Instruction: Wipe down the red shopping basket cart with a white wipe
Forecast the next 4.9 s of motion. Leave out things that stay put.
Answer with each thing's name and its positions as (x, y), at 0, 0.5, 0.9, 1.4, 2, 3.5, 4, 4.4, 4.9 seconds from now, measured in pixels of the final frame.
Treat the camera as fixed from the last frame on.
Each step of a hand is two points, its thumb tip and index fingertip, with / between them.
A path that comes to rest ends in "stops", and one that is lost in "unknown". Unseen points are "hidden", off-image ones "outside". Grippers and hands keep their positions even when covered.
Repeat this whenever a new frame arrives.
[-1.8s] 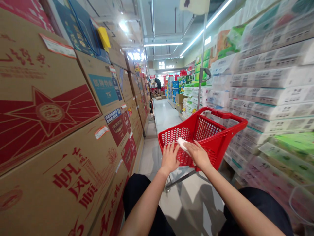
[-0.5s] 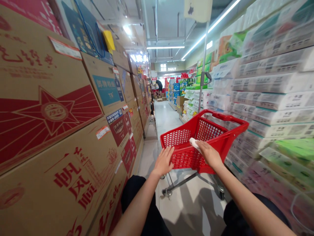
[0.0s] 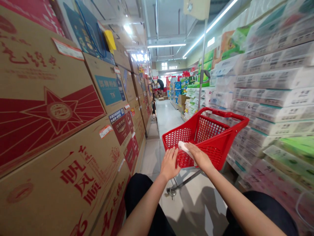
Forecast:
red shopping basket cart: (202, 139) (202, 137) (199, 139) (197, 138) (195, 139) (195, 137) (195, 138) (192, 137) (188, 138)
white wipe: (184, 147) (187, 147) (198, 146) (197, 147) (198, 153) (211, 151) (211, 152) (219, 151) (212, 152)
left hand: (177, 166)/(178, 150) (187, 169)/(187, 150) (193, 176)/(198, 156) (178, 162)/(183, 148) (185, 169)/(189, 150) (198, 170)/(197, 152) (202, 159)/(203, 149) (211, 159)/(212, 149) (201, 156)/(204, 145)
right hand: (193, 154)/(185, 145) (194, 158)/(187, 148) (206, 155)/(199, 146) (205, 153)/(198, 145) (205, 159)/(199, 151) (214, 160)/(208, 149) (222, 165)/(213, 152) (224, 159)/(218, 150) (222, 165)/(214, 153)

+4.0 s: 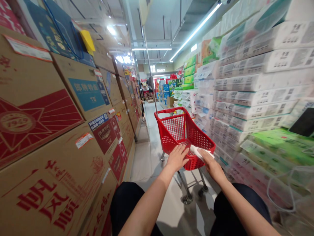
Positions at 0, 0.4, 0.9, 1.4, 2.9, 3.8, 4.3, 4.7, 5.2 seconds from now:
red shopping basket cart: (182, 139) (179, 139) (175, 140) (176, 140) (181, 144) stops
white wipe: (197, 151) (203, 149) (197, 151) (201, 147) (209, 147) (200, 146) (188, 144) (198, 146) (181, 142)
left hand: (189, 159)/(189, 149) (196, 158)/(197, 148) (187, 156)/(189, 145) (189, 159)/(188, 144) (183, 155)/(185, 143) (182, 155)/(183, 142) (186, 155)/(186, 143) (174, 151)/(179, 141) (175, 148)/(177, 136)
right hand: (206, 163)/(198, 151) (208, 156)/(203, 148) (206, 162)/(199, 152) (205, 158)/(200, 146) (216, 159)/(211, 146) (204, 157)/(201, 146) (189, 156)/(188, 145) (200, 157)/(198, 146) (177, 152)/(174, 140)

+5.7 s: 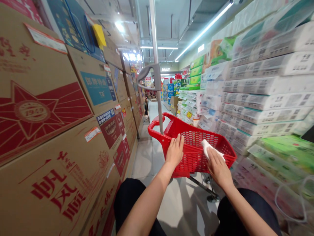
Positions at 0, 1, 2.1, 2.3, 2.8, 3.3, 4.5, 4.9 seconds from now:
red shopping basket cart: (190, 146) (189, 145) (181, 143) (182, 143) (181, 144) (183, 143) (185, 142) (183, 144)
white wipe: (207, 147) (213, 154) (197, 159) (190, 160) (195, 163) (199, 155) (190, 162) (194, 163)
left hand: (181, 151)/(183, 137) (179, 154)/(186, 142) (186, 157)/(185, 143) (183, 151)/(177, 140) (175, 149)/(172, 141) (178, 148)/(176, 140) (186, 149)/(179, 143) (183, 152)/(177, 144)
right hand: (209, 162)/(208, 149) (214, 161)/(213, 148) (205, 170)/(198, 157) (201, 176)/(191, 161) (207, 172)/(198, 161) (210, 167)/(203, 154) (194, 167)/(188, 159) (202, 172)/(195, 162)

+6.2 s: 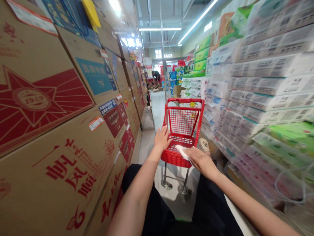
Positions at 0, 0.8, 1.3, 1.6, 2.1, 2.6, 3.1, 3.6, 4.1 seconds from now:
red shopping basket cart: (182, 133) (179, 134) (178, 133) (176, 134) (175, 133) (181, 133) (184, 133) stops
white wipe: (183, 151) (183, 153) (183, 149) (174, 153) (179, 143) (181, 139) (191, 130) (180, 140) (179, 138)
left hand: (173, 139)/(171, 131) (177, 145)/(174, 134) (178, 147)/(175, 135) (168, 145)/(167, 134) (164, 143)/(164, 134) (172, 148)/(171, 144) (173, 147)/(175, 139) stops
right hand: (190, 159)/(182, 152) (187, 156)/(181, 152) (185, 149)/(181, 150) (180, 153)/(174, 152) (179, 141)/(176, 142) (184, 139)/(180, 138) (198, 136)/(191, 130) (184, 142)/(179, 137) (183, 144)/(177, 138)

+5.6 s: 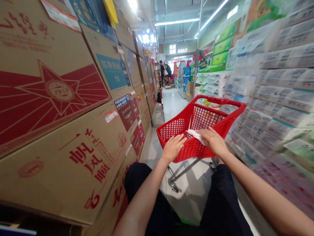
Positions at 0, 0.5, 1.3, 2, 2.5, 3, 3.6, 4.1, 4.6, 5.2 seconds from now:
white wipe: (195, 135) (187, 140) (196, 135) (197, 135) (192, 140) (193, 145) (191, 147) (198, 145) (206, 144) (206, 145)
left hand: (182, 145)/(186, 139) (182, 145)/(185, 133) (186, 151)/(187, 138) (184, 151)/(183, 138) (184, 152)/(185, 139) (191, 157)/(188, 139) (191, 153)/(186, 136) (182, 150)/(183, 139) (185, 152)/(186, 141) (189, 154)/(191, 144)
right hand: (202, 138)/(196, 134) (191, 146)/(184, 138) (204, 141)/(197, 134) (204, 140)/(198, 133) (200, 145)/(193, 137) (200, 150)/(192, 143) (196, 156)/(189, 148) (207, 154)/(199, 145) (215, 154)/(207, 145) (216, 153)/(208, 144)

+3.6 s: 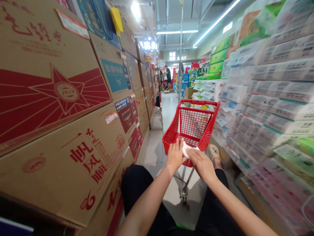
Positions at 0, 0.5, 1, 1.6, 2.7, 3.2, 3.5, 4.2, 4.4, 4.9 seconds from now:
red shopping basket cart: (190, 134) (189, 132) (188, 133) (189, 133) (185, 133) (181, 132) (182, 133) (183, 131) (181, 132) (178, 132)
white wipe: (187, 150) (194, 148) (202, 147) (202, 148) (202, 146) (201, 147) (198, 149) (209, 141) (208, 141) (205, 147)
left hand: (187, 156)/(183, 140) (179, 153)/(180, 142) (182, 154)/(184, 144) (186, 157)/(188, 148) (194, 163)/(196, 149) (191, 159)/(195, 149) (196, 155)/(199, 146) (196, 153)/(199, 143) (197, 154)/(200, 141) (190, 153)/(197, 141)
right hand: (192, 159)/(185, 151) (203, 158)/(195, 149) (210, 157)/(203, 148) (211, 156)/(203, 148) (210, 154)/(205, 146) (207, 152)/(202, 146) (203, 155)/(199, 148) (215, 148)/(212, 140) (213, 148)/(211, 141) (212, 155)/(207, 146)

